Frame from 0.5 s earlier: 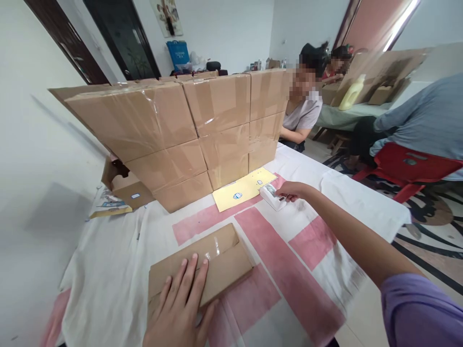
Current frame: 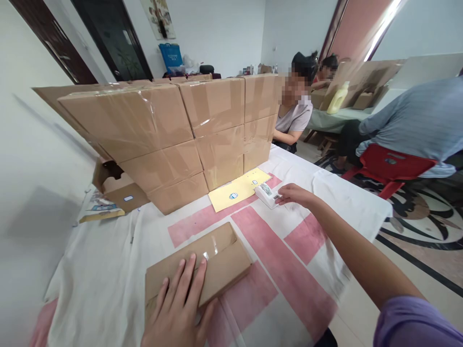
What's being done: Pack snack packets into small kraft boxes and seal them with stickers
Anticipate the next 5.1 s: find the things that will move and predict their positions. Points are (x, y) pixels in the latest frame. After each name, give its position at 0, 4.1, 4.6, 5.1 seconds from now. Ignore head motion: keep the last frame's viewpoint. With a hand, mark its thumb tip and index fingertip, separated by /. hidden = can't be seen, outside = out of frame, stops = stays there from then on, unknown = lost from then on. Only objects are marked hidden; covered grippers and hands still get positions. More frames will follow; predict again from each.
small kraft box: (198, 270) hidden hidden (232, 274)
right hand: (274, 194)/(279, 196) (283, 198)/(287, 198) (288, 203)/(291, 200) (296, 229)/(289, 206)

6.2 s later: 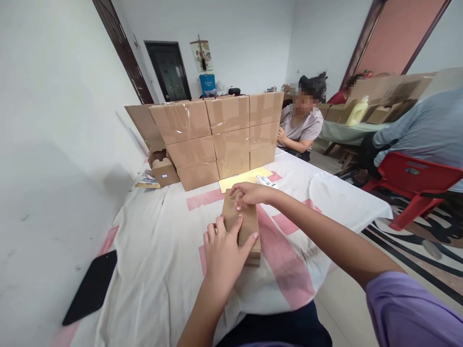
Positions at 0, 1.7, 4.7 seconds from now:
right hand: (240, 209)/(229, 200) (276, 215)/(271, 196) (268, 189)/(269, 193)

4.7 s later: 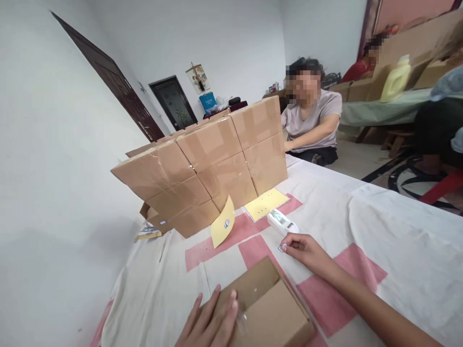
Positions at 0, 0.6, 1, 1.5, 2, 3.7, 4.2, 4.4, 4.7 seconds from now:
small kraft box: hidden (256, 311) (259, 307) (262, 316) (255, 331) (260, 283) (244, 288) (230, 289) (212, 288)
small blue-edged white sticker: (281, 248) (282, 248) (283, 249) (282, 252) (299, 277) hidden hidden hidden hidden
right hand: (278, 246)/(282, 251) (280, 248)/(282, 252) (281, 248)/(282, 251) (280, 252)/(280, 253) (299, 273)/(300, 279) (300, 302)/(279, 272) (282, 286)/(266, 264) (256, 281)/(246, 268) (225, 272)/(218, 263)

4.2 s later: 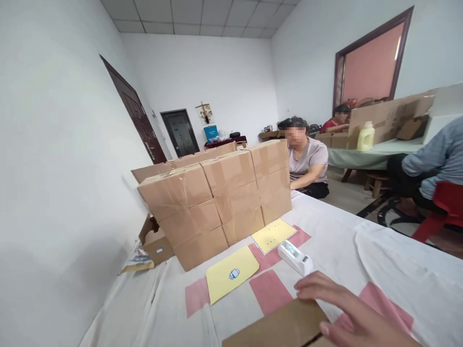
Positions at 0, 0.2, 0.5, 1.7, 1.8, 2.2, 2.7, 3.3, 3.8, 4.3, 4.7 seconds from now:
small kraft box: (282, 331) (262, 333) (243, 332) outside outside outside outside outside outside outside outside
strip of clear tape: hidden hidden hidden hidden hidden (226, 321) (230, 315) (228, 331) (230, 332) (231, 330) (237, 328)
right hand: (325, 325)/(301, 299) (294, 321)/(277, 305) (258, 309)/(245, 299) (244, 307)/(230, 304) (242, 312)/(228, 312) (230, 321)/(232, 329) (240, 317)/(237, 321) (240, 332)/(236, 331) (244, 332)/(237, 320) (245, 325)/(239, 310) (248, 331)/(240, 308)

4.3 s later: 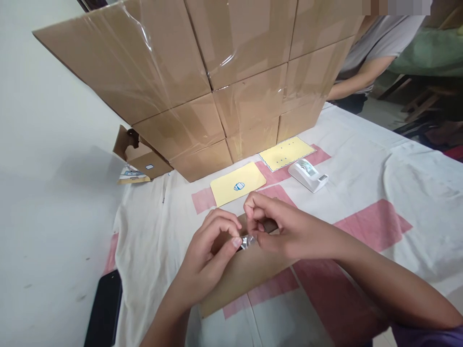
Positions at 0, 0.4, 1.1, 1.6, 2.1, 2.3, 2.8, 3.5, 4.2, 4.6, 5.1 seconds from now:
small kraft box: (245, 264) (248, 266) (251, 269) (253, 260) (254, 258) (253, 258) (246, 260) (253, 270) (248, 261) (251, 261) (250, 256)
strip of clear tape: (246, 242) (253, 241) (255, 245) (252, 239) (250, 249) (250, 252) (240, 255) (263, 272) (254, 255) (257, 261) (257, 258)
left hand: (236, 237)/(239, 242) (235, 242)/(240, 251) (240, 239)/(254, 242) (233, 240)/(243, 246) (227, 258)/(239, 262) (233, 264)/(242, 270) (232, 269)/(239, 273) (253, 254)/(243, 251) (251, 241)/(247, 226) (270, 281)/(246, 234) (260, 249)/(241, 220)
right hand: (261, 237)/(257, 228) (265, 242)/(258, 226) (265, 248)/(258, 231) (266, 240)/(263, 221) (266, 238)/(264, 222) (265, 235)/(262, 220) (262, 225)/(244, 210) (261, 224)/(244, 208) (262, 223)/(253, 222) (261, 225)/(245, 209) (260, 219)/(246, 201)

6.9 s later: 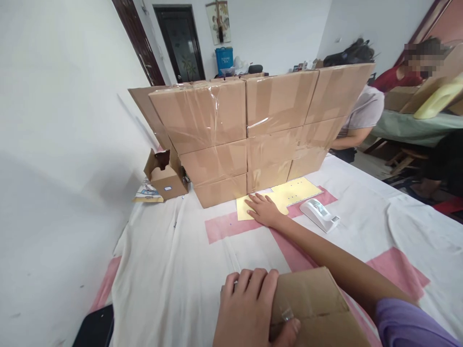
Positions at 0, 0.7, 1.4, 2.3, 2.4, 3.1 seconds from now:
small kraft box: (304, 310) (305, 311) (329, 332) (358, 167) (358, 167) (362, 173)
strip of clear tape: (288, 316) (288, 316) (314, 330) hidden hidden hidden
left hand: (298, 327)/(280, 278) (298, 325)/(278, 276) (317, 338)/(312, 290) unknown
right hand: (248, 211)/(245, 201) (246, 208)/(247, 199) outside/(341, 309) (360, 177)/(379, 166) stops

